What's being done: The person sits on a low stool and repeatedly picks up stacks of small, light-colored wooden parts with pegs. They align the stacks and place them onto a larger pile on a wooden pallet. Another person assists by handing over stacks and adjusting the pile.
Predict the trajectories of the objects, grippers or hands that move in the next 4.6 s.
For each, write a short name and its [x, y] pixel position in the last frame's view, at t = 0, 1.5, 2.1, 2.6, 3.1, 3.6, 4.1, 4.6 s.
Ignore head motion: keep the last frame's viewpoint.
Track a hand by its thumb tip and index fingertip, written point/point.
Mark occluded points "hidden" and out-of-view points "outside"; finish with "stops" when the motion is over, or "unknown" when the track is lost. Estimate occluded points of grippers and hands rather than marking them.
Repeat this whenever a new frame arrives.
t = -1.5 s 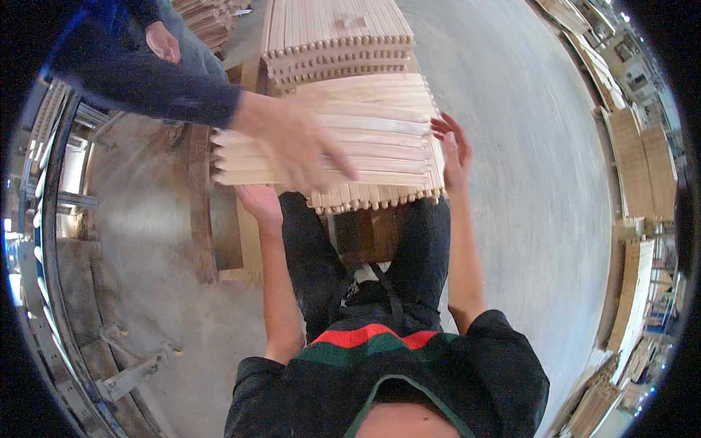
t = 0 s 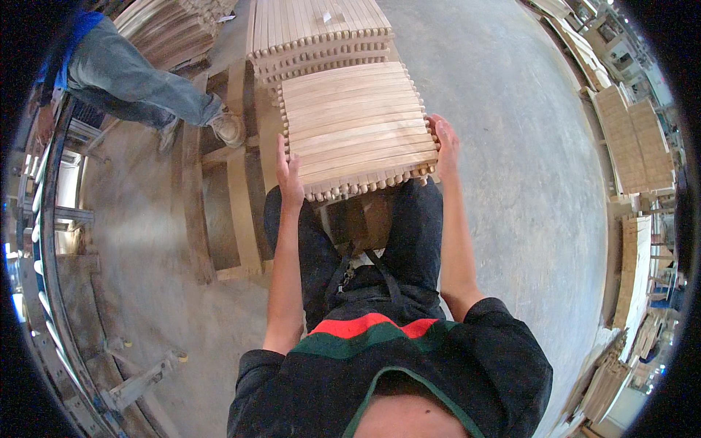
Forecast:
small bunch of pegged wooden slats: hidden [250, 99] [314, 117] [333, 110] [407, 104] [407, 109] stops
single pegged wooden slat: hidden hidden hidden hidden hidden hidden [427, 91] [372, 198]
left hand: [295, 153]/[283, 137] [280, 212]/[268, 205] [336, 186]/[289, 157] [330, 186]/[295, 160] [324, 195]/[292, 181] [325, 195]/[291, 180] [321, 207]/[278, 196] [317, 212]/[317, 204]
right hand: [442, 124]/[435, 117] [469, 158]/[476, 146] [334, 165]/[357, 146] [339, 148]/[369, 125] [403, 136]/[433, 128] [411, 124]/[439, 128] [460, 139]/[464, 140] [419, 197]/[425, 189]

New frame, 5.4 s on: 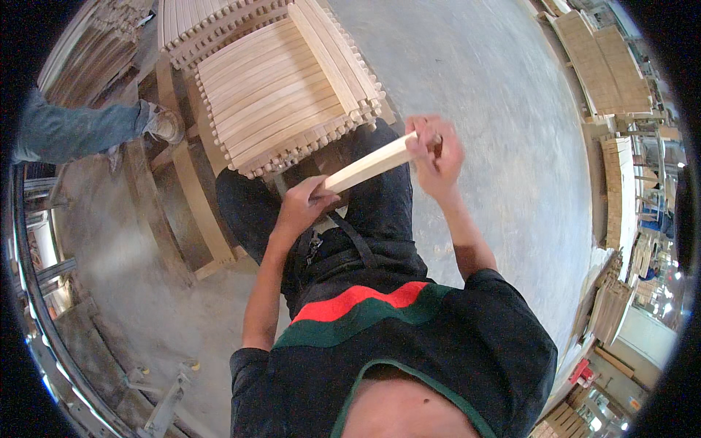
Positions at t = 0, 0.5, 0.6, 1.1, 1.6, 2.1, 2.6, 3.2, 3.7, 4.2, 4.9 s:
single pegged wooden slat: [370, 165] [326, 149] [323, 141] [301, 142] [300, 138] hidden hidden hidden hidden hidden hidden
wide batch of pegged wooden slats: hidden hidden hidden hidden [235, 57] [278, 75] [281, 73] [297, 71] stops
left hand: [336, 199]/[328, 178] [279, 182]/[278, 164] [280, 169]/[279, 151] [284, 160]/[267, 143] [286, 158]/[251, 135] [312, 149]/[244, 106] [325, 131]/[299, 98] [352, 135]/[324, 101] [357, 139]/[322, 98] [348, 144]/[325, 99] [359, 134]/[340, 96]
right hand: [406, 138]/[413, 133] [328, 83]/[356, 64] [332, 73]/[363, 63] [340, 83]/[367, 76] [339, 85]/[368, 66] [352, 76]/[371, 65] [352, 76]/[367, 64] [353, 75]/[363, 65] [358, 74]/[365, 64] [359, 73]/[365, 62] [359, 76]/[364, 58]

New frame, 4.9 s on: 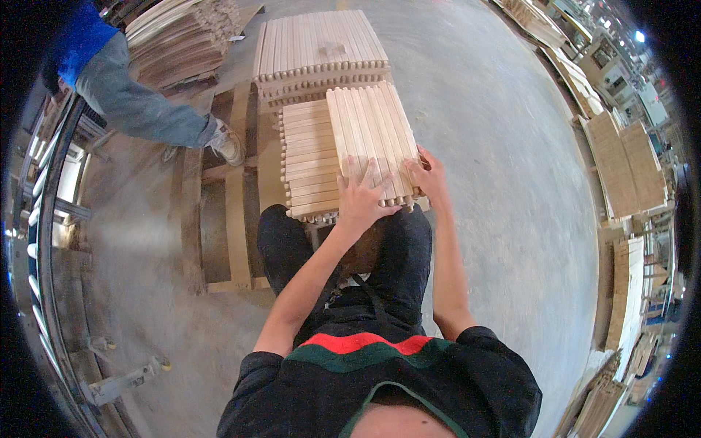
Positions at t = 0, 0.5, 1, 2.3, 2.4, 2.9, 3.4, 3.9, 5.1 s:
left hand: [397, 210]/[390, 175] [405, 208]/[395, 167] [409, 208]/[397, 170] [322, 175]/[292, 153] [320, 183]/[293, 159] [323, 200]/[302, 172] [353, 222]/[353, 171] [352, 223]/[349, 183] [349, 230]/[338, 196]
right hand: [408, 161]/[415, 147] [404, 160]/[416, 148] [413, 159]/[420, 146] [398, 152]/[414, 150] [398, 152]/[415, 147] [394, 158]/[401, 160] [404, 159]/[425, 147] stops

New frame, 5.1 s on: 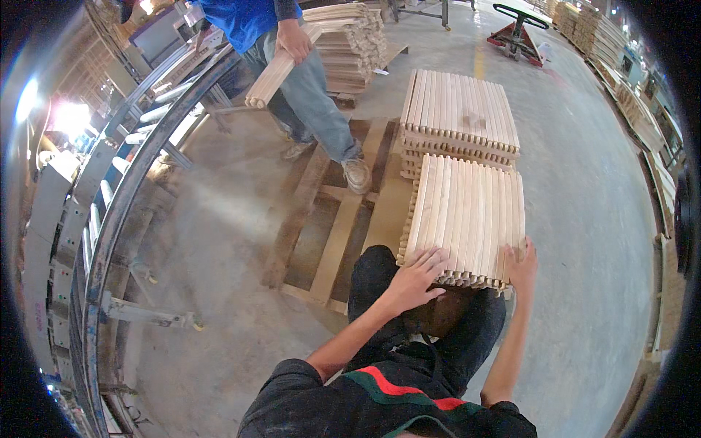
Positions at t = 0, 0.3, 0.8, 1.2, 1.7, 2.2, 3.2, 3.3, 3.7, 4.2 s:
broad row of pegged wooden slats: hidden hidden hidden hidden hidden [495, 201] [479, 190] [479, 187] [479, 183] [482, 182]
left hand: [442, 291]/[446, 259] [429, 275]/[416, 240] [425, 269]/[414, 245] [425, 272]/[411, 246] [395, 269]/[371, 245] [390, 247]/[358, 210] [415, 159]/[418, 155] [416, 156]/[422, 151] [410, 149]/[425, 149] [405, 173]/[402, 160]
right hand: [509, 247]/[528, 239] [499, 239]/[521, 226] [500, 240]/[519, 226] [499, 239]/[519, 227] [527, 224]/[551, 218] [536, 215]/[547, 212] [539, 200]/[541, 187] [539, 199]/[537, 184] [536, 198]/[534, 183] [557, 210]/[548, 197]

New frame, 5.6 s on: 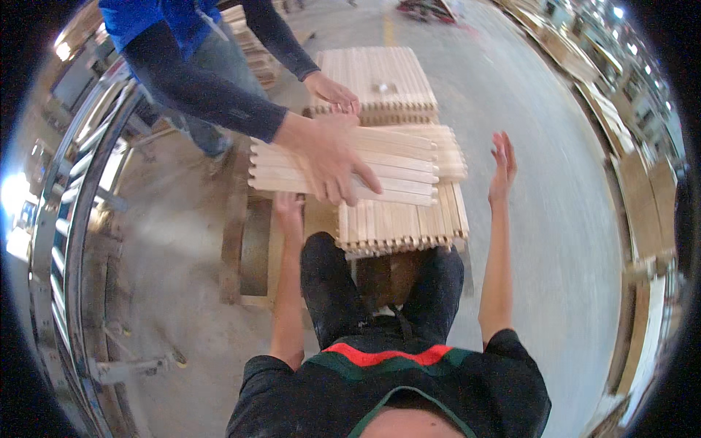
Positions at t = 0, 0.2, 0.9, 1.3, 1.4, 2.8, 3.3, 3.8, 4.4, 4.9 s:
stack of pegged wooden slats: [343, 170] [343, 170] [412, 208] [407, 209] [407, 208] [407, 210] [407, 210] [407, 210] hidden hidden
small bunch of curved wooden slats: hidden hidden hidden hidden hidden hidden hidden hidden [420, 156] [428, 170]
left hand: [296, 194]/[293, 181] [276, 208]/[280, 192] [374, 236]/[342, 189] [374, 236]/[338, 186] [376, 236]/[341, 185] [418, 235]/[418, 187] [416, 233]/[414, 186] [419, 233]/[413, 186] [372, 245]/[368, 232] [378, 254]/[378, 233]
right hand: [503, 150]/[504, 135] [508, 159]/[503, 145] [486, 184]/[474, 178] [483, 181]/[475, 178] [483, 176]/[477, 174] [396, 155]/[408, 130] [413, 174]/[420, 149] [468, 191]/[474, 178] [494, 181]/[505, 169] [416, 195]/[442, 181]

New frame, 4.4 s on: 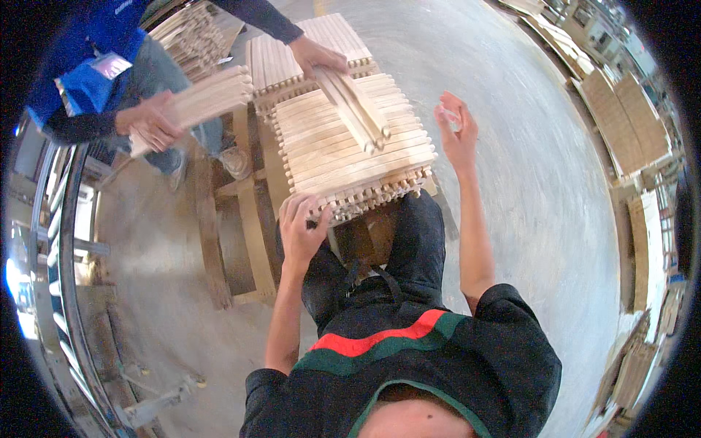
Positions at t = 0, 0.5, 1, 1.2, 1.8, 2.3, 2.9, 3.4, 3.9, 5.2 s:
small bunch of curved wooden slats: [350, 106] [364, 118] [365, 122] [377, 118] [405, 120] [350, 227] [428, 104] [433, 129] [400, 103] [401, 108]
loose bunch of pegged wooden slats: hidden [304, 131] [304, 131] [304, 131] [304, 131] [304, 131] [304, 131] [304, 131] [304, 131] [376, 120]
single curved wooden slat: hidden hidden hidden hidden hidden [345, 216] [343, 194] [360, 188] [362, 188] hidden
left hand: [327, 208]/[318, 196] [338, 216]/[330, 194] [336, 217]/[313, 207] [335, 210]/[309, 203] [330, 202]/[277, 201] [309, 232]/[290, 223] [277, 202]/[279, 208] [329, 205]/[282, 192] [317, 201]/[263, 194] [424, 176]/[398, 135]
right hand: [433, 110]/[444, 96] [358, 146]/[382, 126] [362, 147]/[384, 125] [381, 140]/[395, 117] [440, 151]/[442, 126] [413, 242]/[393, 201] [436, 134]/[454, 112] [435, 160]/[454, 147] [404, 127]/[421, 119] [408, 122]/[411, 112]

